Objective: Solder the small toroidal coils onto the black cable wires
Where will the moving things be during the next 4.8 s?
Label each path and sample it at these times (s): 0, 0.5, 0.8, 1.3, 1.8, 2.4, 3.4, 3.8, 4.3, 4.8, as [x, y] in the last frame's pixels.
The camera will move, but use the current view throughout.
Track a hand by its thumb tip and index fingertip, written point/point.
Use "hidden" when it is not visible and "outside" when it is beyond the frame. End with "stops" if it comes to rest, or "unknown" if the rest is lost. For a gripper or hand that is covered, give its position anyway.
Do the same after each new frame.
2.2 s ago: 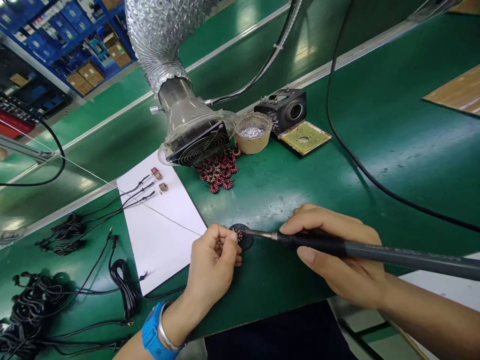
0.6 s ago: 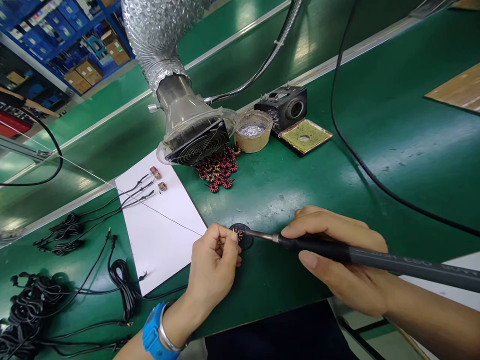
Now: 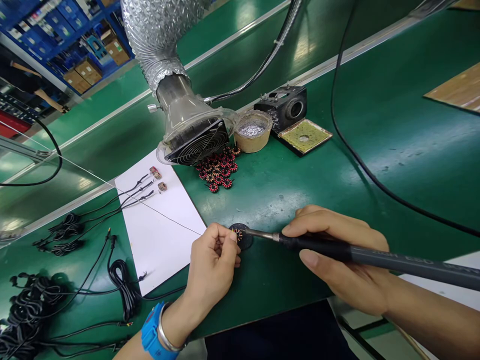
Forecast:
soldering iron: [351, 254] [353, 251] [353, 251] [345, 257] [353, 256] [341, 256] [311, 217] [263, 256] [269, 251] [274, 244]
bundled black cable: [125, 285] [124, 286] [124, 286] [124, 286] [122, 287] [119, 290] [113, 294] [112, 295] [114, 292] [116, 291]
left hand: [235, 231]/[235, 243] [230, 227]/[231, 240] [230, 228]/[231, 242] [229, 231]/[229, 245] [226, 230]/[227, 243] [227, 236]/[230, 249] [229, 246]/[231, 250] [230, 244]/[232, 254] [229, 235]/[230, 250] [232, 231]/[232, 245]
right hand: [302, 245]/[286, 238] [304, 242]/[288, 234] [303, 243]/[287, 235] [294, 252]/[278, 242] [303, 249]/[285, 236] [294, 252]/[277, 243] [259, 204]/[252, 198] [238, 239]/[223, 248] [241, 237]/[225, 230] [244, 236]/[228, 222]

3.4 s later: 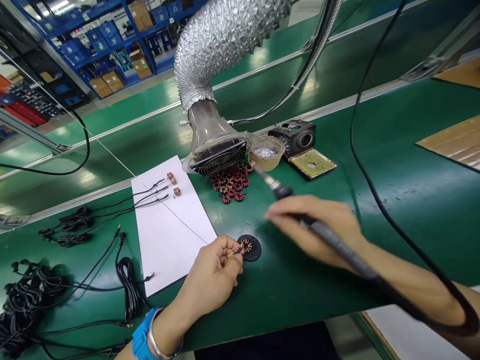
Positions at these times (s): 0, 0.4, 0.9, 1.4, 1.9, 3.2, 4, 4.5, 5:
soldering iron: [323, 231] [275, 263] [282, 259] [287, 254] [289, 263] [353, 248] [353, 253] [353, 264] [357, 263]
bundled black cable: [129, 285] [129, 285] [133, 281] [136, 280] [138, 278] [148, 277] [149, 275] stops
thin solder wire: [173, 212] [173, 212] [175, 211] [176, 211] [177, 211] [183, 214] stops
left hand: [240, 254]/[241, 258] [242, 252]/[242, 262] [241, 242]/[241, 257] [245, 238]/[244, 253] [251, 242]/[246, 255] [246, 240]/[244, 247] stops
right hand: [275, 215]/[269, 209] [252, 246]/[238, 252] [255, 244]/[242, 236] [258, 244]/[245, 229] [259, 243]/[244, 244] [307, 244]/[296, 237] [308, 250]/[296, 240] [310, 259]/[296, 247] [312, 258]/[298, 245]

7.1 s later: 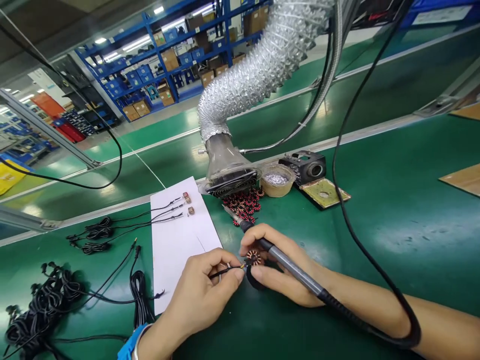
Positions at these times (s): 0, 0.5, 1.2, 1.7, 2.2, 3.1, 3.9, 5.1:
soldering iron: [283, 259] [272, 264] [276, 278] [272, 282] [281, 270] [276, 274] [278, 275] [278, 264]
small toroidal coil: [254, 260] [252, 269] hidden hidden [257, 274] [252, 279] [257, 278] hidden
bundled black cable: [141, 298] [134, 304] [139, 298] [140, 297] [140, 295] [139, 297] [139, 296] [121, 317]
thin solder wire: [180, 210] [188, 214] [198, 217] [205, 215] [194, 223] [193, 225] [193, 224] hidden
left hand: [241, 271]/[242, 273] [232, 275]/[241, 276] [233, 280]/[242, 285] [234, 284]/[243, 286] [232, 278]/[240, 281] [232, 279]/[238, 284] [236, 284]/[242, 287] [246, 291]/[254, 292]
right hand: [254, 273]/[245, 250] [244, 268]/[241, 252] [254, 274]/[239, 266] [253, 280]/[234, 270] [257, 277]/[243, 259] [254, 293]/[235, 263] [251, 286]/[239, 266] [265, 281]/[257, 281]

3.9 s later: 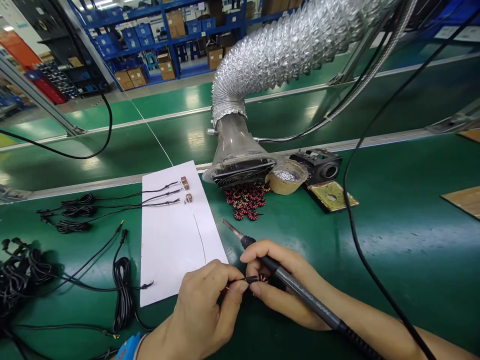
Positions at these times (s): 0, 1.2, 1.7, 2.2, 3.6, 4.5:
soldering iron: [287, 279] [286, 266] [266, 262] [245, 258] [189, 217] [272, 221]
small toroidal coil: [261, 279] hidden hidden hidden hidden [187, 202]
bundled black cable: [123, 293] [126, 299] [145, 290] [66, 246] [76, 226] [74, 221]
thin solder wire: [193, 213] hidden [115, 200] [60, 180] [77, 181] hidden
left hand: [238, 284]/[244, 287] [248, 291]/[255, 292] [107, 311]/[134, 284] [3, 270]/[15, 253] [71, 317]/[78, 317] unknown
right hand: [254, 287]/[243, 265] [267, 281]/[260, 282] unknown

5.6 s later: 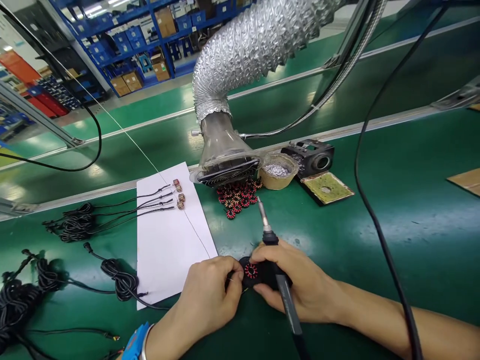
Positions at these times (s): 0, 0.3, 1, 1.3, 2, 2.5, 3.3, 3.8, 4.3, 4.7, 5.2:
soldering iron: [282, 282] [283, 287] [283, 277] [285, 275] [285, 278] [279, 278] [280, 290] [273, 289] [273, 282] [264, 284] [266, 299]
bundled black cable: [121, 280] [123, 279] [124, 278] [124, 278] [126, 277] [127, 275] [124, 278] [122, 282] [115, 288] stops
thin solder wire: [185, 212] [185, 213] [181, 211] [188, 209] [178, 213] [180, 211] [186, 214] [179, 225] [175, 223] [170, 216] [171, 211]
left hand: [238, 273]/[243, 281] [254, 277]/[246, 292] [254, 267]/[241, 274] [257, 262]/[245, 262] [244, 267]/[242, 279] [245, 266]/[245, 280] [236, 299]/[239, 299] [232, 286]/[231, 294] [226, 273]/[235, 278] [220, 261]/[229, 279] [219, 263]/[227, 276]
right hand: [265, 276]/[255, 265] [264, 272]/[252, 268] [264, 264]/[252, 249] [265, 265]/[253, 251] [271, 266]/[256, 253] [269, 275]/[247, 252] [260, 269]/[246, 260] [256, 267]/[245, 262] [246, 266]/[239, 251] [235, 263]/[238, 252] [235, 273]/[239, 271]

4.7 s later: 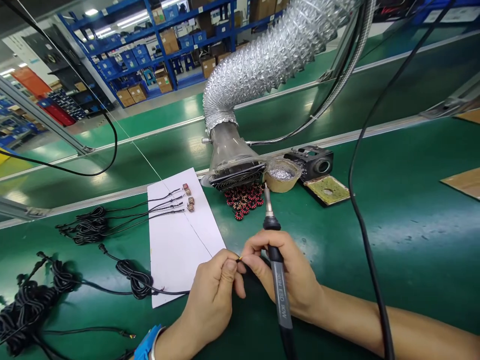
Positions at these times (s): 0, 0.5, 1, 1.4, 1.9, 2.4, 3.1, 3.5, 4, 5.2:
soldering iron: [278, 275] [281, 288] [290, 277] [284, 291] [277, 291] [290, 292] [287, 292] [367, 291] [368, 274] [371, 305]
small toroidal coil: hidden hidden hidden hidden hidden [246, 279] [257, 271] [262, 267] stops
bundled black cable: [138, 279] [139, 278] [140, 279] [140, 279] [141, 277] [142, 278] [144, 278] [144, 278] [149, 276] [151, 274]
thin solder wire: [185, 216] [186, 212] [198, 203] [199, 208] [199, 211] [181, 216] [185, 215] [191, 217] [187, 220] [190, 223]
left hand: [234, 257]/[243, 275] [234, 258]/[241, 271] [249, 268]/[245, 281] [258, 285]/[249, 296] [255, 285]/[258, 291] [243, 273]/[244, 284] [244, 271]/[243, 281] [247, 265]/[248, 272] [250, 267]/[249, 276] [251, 267]/[251, 277]
right hand: [249, 258]/[252, 246] [249, 267]/[254, 263] [256, 271]/[259, 257] [261, 280]/[254, 275] [255, 273]/[245, 272] [259, 272]/[251, 276] [269, 273]/[251, 269] [320, 276]/[305, 258] [320, 264]/[310, 263] [327, 295]/[310, 281]

